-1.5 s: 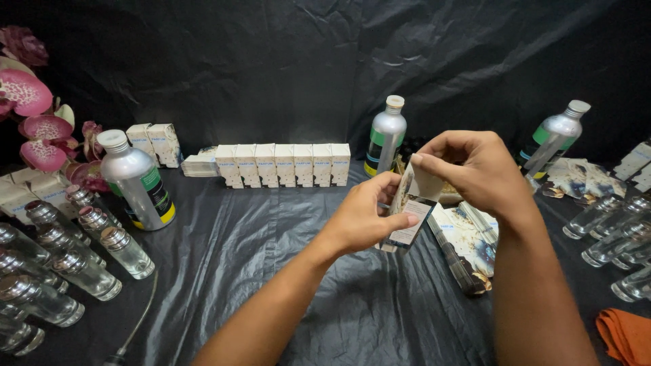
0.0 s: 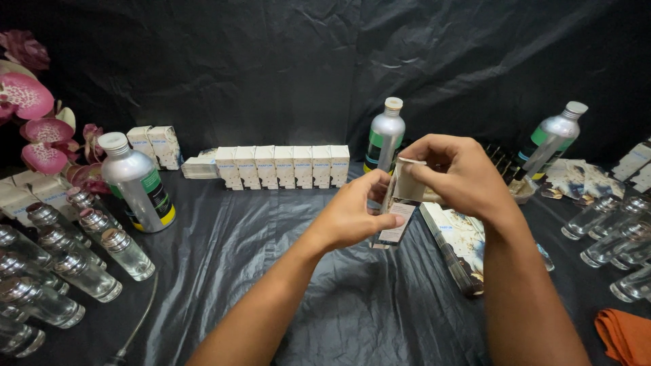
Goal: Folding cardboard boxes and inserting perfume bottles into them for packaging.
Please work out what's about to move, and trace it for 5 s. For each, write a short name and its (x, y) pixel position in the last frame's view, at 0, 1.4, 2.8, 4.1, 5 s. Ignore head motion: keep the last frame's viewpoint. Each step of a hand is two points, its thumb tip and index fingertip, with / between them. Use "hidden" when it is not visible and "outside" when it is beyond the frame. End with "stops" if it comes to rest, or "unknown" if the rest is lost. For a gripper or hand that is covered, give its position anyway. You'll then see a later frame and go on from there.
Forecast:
small printed cardboard perfume box: (397, 210) (383, 218) (384, 218) (383, 218) (387, 193)
left hand: (401, 222)/(397, 189) (394, 238)/(388, 190) (403, 232)/(390, 190) (402, 232)/(391, 191) (399, 206)/(388, 146)

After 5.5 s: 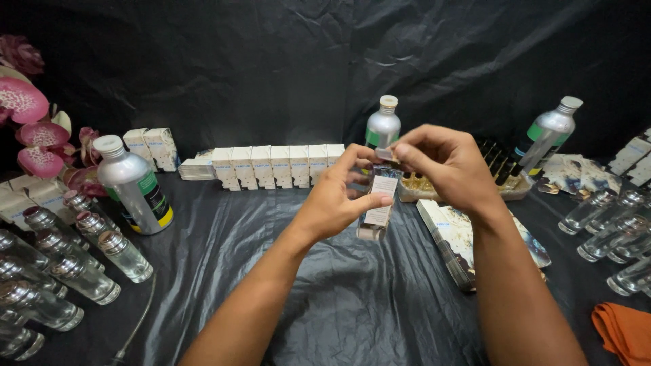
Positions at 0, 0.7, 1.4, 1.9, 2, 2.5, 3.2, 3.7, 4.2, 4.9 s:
small printed cardboard perfume box: (379, 198) (377, 198) (372, 177) (407, 203) (414, 204) (439, 206) (419, 206) (344, 214) (336, 220) (337, 220)
small perfume bottle with black cap: hidden hidden hidden hidden hidden (504, 180) (479, 138) (347, 190) hidden hidden
left hand: (392, 200)/(382, 161) (390, 199)/(378, 154) (370, 176)/(341, 143) (409, 228)/(406, 189) (416, 227)/(410, 194) (443, 226)/(432, 199) (424, 225)/(415, 198) (349, 233)/(338, 206) (342, 237)/(333, 208) (343, 236)/(334, 205)
right hand: (395, 150)/(391, 148) (393, 168)/(389, 160) (392, 198)/(396, 148) (402, 203)/(403, 155) (423, 170)/(421, 151) (507, 180)/(503, 171) (496, 129)/(496, 111) (354, 181)/(350, 169) (337, 210)/(335, 206) (337, 214)/(338, 212)

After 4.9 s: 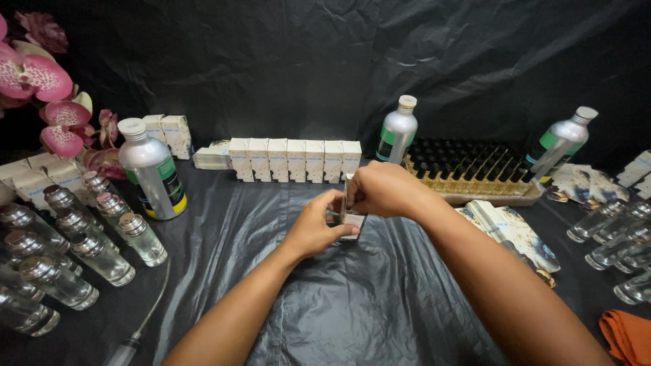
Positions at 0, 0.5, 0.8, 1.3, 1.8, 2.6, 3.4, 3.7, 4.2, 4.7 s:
small printed cardboard perfume box: (352, 216) (354, 213) (354, 215) (355, 217) (354, 217) (352, 213) (221, 158) stops
left hand: (358, 231)/(350, 201) (358, 222)/(338, 190) (360, 222)/(350, 196) (356, 215)/(355, 202) (355, 215)/(346, 202) (364, 228)/(351, 190) (216, 166)/(213, 148) (212, 157)/(211, 144) (218, 160)/(216, 147) (221, 164)/(222, 143)
right hand: (354, 210)/(355, 207) (363, 212)/(373, 186) (366, 214)/(362, 198) (372, 182)/(364, 166) (359, 204)/(359, 200) (356, 212)/(358, 194) (330, 171)/(322, 147) (327, 177)/(318, 146) (324, 179)/(317, 152) (325, 181)/(319, 151)

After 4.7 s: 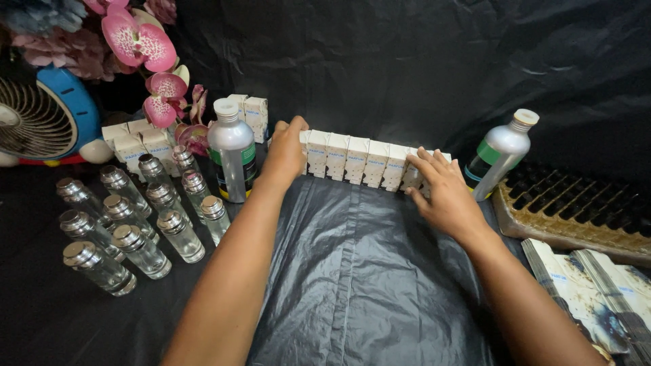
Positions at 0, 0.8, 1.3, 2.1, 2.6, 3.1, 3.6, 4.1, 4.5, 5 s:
small printed cardboard perfume box: (577, 297) (577, 297) (577, 297) (568, 283) (572, 285) (567, 282) (570, 283) (602, 271) (598, 221) (508, 193)
left hand: (299, 153)/(304, 131) (302, 150)/(307, 125) (360, 140)/(359, 135) (562, 289)/(569, 280) (550, 289)/(570, 274) (553, 278)/(563, 276) (559, 276)/(566, 274) (585, 273)/(581, 269) (634, 253)/(618, 228) (514, 189)/(528, 166)
right hand: (410, 191)/(409, 157) (410, 193)/(408, 156) (425, 187)/(416, 153) (583, 313)/(581, 295) (594, 312)/(595, 294) (586, 311)/(591, 296) (586, 305)/(586, 296) (640, 304)/(639, 296) (625, 285)/(639, 286) (554, 218)/(561, 167)

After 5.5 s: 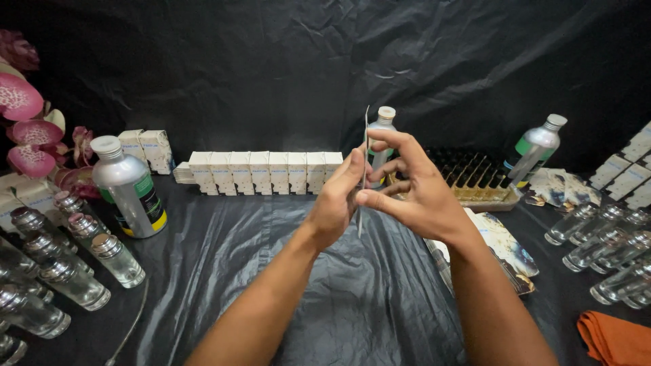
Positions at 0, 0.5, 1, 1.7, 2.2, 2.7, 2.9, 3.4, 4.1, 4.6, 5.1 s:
small printed cardboard perfume box: (364, 173) (360, 177) (370, 176) (377, 168) (372, 165) (368, 163) (365, 177) (356, 170) (362, 188) (367, 201) (371, 212)
left hand: (358, 157)/(380, 149) (360, 172)/(376, 156) (381, 172)/(376, 170) (366, 171)/(364, 152) (363, 163)/(357, 156) (359, 163)/(354, 152) (366, 176)/(359, 161) (352, 171)/(343, 166) (376, 219)/(357, 165) (371, 226)/(370, 185) (372, 236)/(375, 194)
right hand: (357, 197)/(371, 135) (353, 202)/(361, 146) (371, 183)/(403, 130) (377, 164)/(383, 153) (374, 167)/(380, 162) (376, 171)/(384, 169) (384, 172)/(382, 172) (362, 184)/(382, 185) (373, 196)/(377, 160) (416, 133)/(398, 136) (379, 174)/(376, 167)

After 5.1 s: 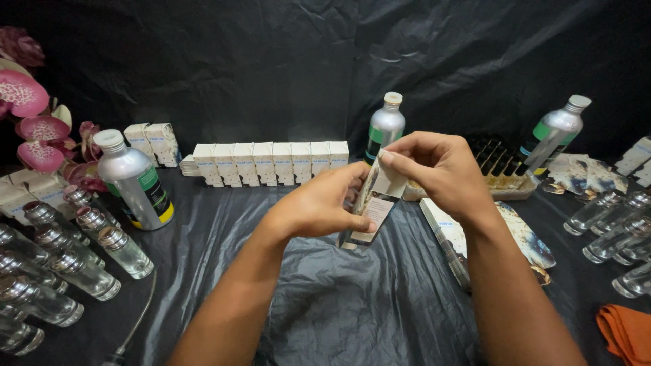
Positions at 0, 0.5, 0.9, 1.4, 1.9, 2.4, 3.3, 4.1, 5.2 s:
left hand: (374, 228)/(377, 185) (378, 233)/(381, 186) (378, 233)/(381, 185) (378, 232)/(382, 184) (379, 233)/(382, 186) (375, 234)/(378, 188) (370, 227)/(376, 174) (391, 225)/(383, 186) (394, 227)/(382, 186)
right hand: (381, 163)/(378, 156) (388, 157)/(382, 152) (388, 158)/(383, 153) (389, 160)/(383, 154) (393, 161)/(384, 153) (390, 158)/(385, 151) (378, 216)/(375, 161) (390, 160)/(387, 153) (398, 162)/(385, 155)

